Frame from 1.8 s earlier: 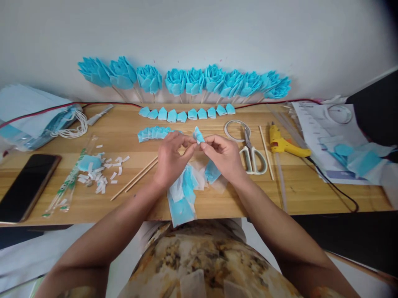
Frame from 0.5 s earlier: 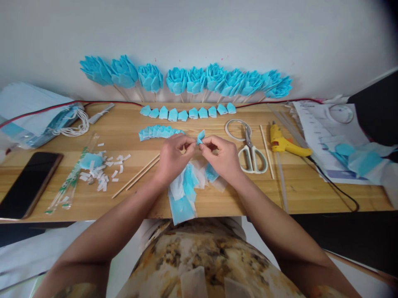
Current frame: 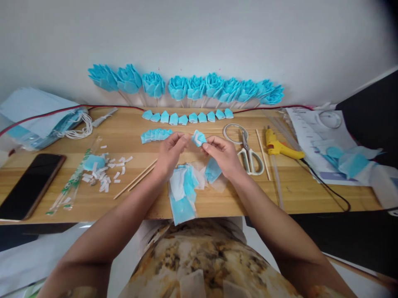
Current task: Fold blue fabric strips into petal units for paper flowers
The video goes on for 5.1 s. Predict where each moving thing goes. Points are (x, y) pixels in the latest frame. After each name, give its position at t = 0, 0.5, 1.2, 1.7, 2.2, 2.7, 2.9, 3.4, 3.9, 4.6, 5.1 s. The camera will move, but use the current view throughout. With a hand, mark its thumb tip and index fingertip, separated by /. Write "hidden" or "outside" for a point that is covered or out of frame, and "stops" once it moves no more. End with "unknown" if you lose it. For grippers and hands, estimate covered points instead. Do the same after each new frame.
left hand: (190, 136)/(191, 142) (199, 145)/(193, 149) (198, 144)/(190, 151) (196, 146)/(200, 147) (196, 145)/(199, 145) (194, 146)/(198, 150) (195, 146)/(198, 149) (194, 147)/(198, 149) (195, 146)/(197, 150) (150, 130)/(149, 137) (110, 156)/(107, 160)

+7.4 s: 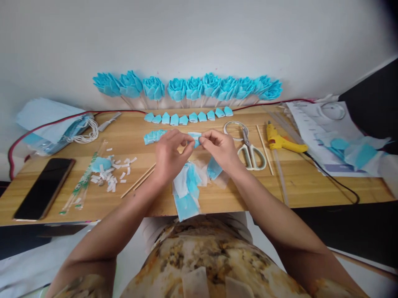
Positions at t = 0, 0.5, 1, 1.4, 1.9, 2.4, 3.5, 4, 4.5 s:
left hand: (191, 142)/(193, 146) (191, 143)/(191, 144) (189, 144)/(192, 147) (184, 136)/(183, 142) (192, 144)/(185, 149) (188, 141)/(189, 150) (191, 143)/(187, 145) stops
right hand: (199, 139)/(200, 142) (196, 143)/(196, 147) (196, 144)/(195, 148) (198, 140)/(198, 144) (194, 144)/(199, 150) (196, 144)/(203, 150) (197, 144)/(194, 147) stops

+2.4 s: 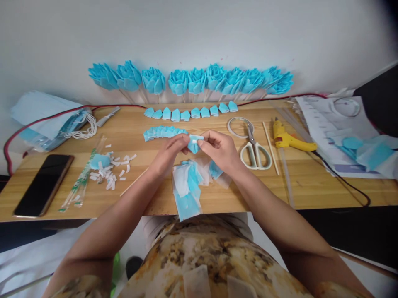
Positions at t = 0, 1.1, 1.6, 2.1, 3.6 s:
right hand: (199, 142)/(205, 148) (199, 141)/(196, 145) (197, 142)/(195, 145) stops

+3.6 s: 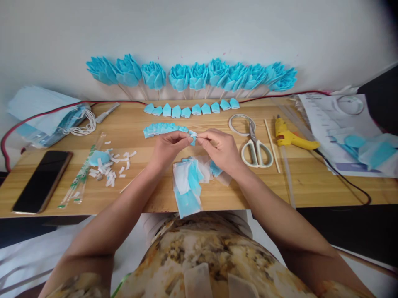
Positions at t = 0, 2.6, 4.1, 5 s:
blue fabric petal with white tape strip: (193, 137) hidden (196, 116) (191, 131)
left hand: (195, 138)/(191, 141) (182, 125)/(179, 135) (176, 125)/(178, 123) (171, 137)/(178, 133)
right hand: (199, 139)/(194, 142) (147, 104)/(117, 83) (202, 113)/(203, 115) (190, 126)/(192, 127)

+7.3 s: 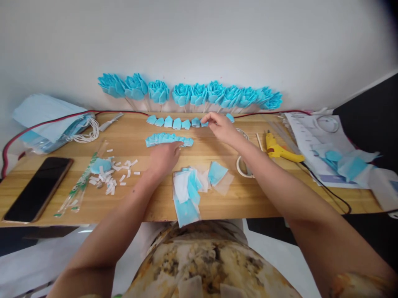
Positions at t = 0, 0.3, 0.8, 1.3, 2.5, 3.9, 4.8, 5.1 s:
left hand: (176, 148)/(182, 144) (175, 142)/(177, 143) (153, 162)/(155, 156) (145, 169)/(147, 158) (101, 156)/(114, 148) (112, 193)/(104, 159) (87, 157)/(94, 157) (99, 165)/(103, 152)
right hand: (211, 125)/(201, 123) (211, 134)/(201, 132) (206, 143)/(197, 142) (207, 164)/(197, 162) (198, 178)/(190, 174) (217, 202)/(206, 197) (214, 188)/(204, 187) (216, 182)/(206, 180)

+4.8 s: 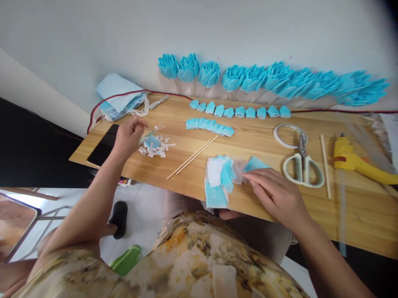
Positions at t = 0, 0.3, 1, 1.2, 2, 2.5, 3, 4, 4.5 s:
left hand: (141, 127)/(146, 128) (149, 135)/(153, 126) (133, 127)/(140, 117) (130, 128)/(135, 129) (136, 142)/(138, 131) (139, 133)/(149, 137) (203, 153)/(212, 150) (225, 173)/(234, 174) (202, 149)/(200, 149)
right hand: (253, 182)/(242, 177) (256, 176)/(245, 172) (256, 176)/(248, 171) (256, 176)/(247, 171) (256, 178)/(245, 173) (284, 166)/(273, 174) (290, 168)/(272, 157) (302, 170)/(304, 159) (293, 164)/(292, 153)

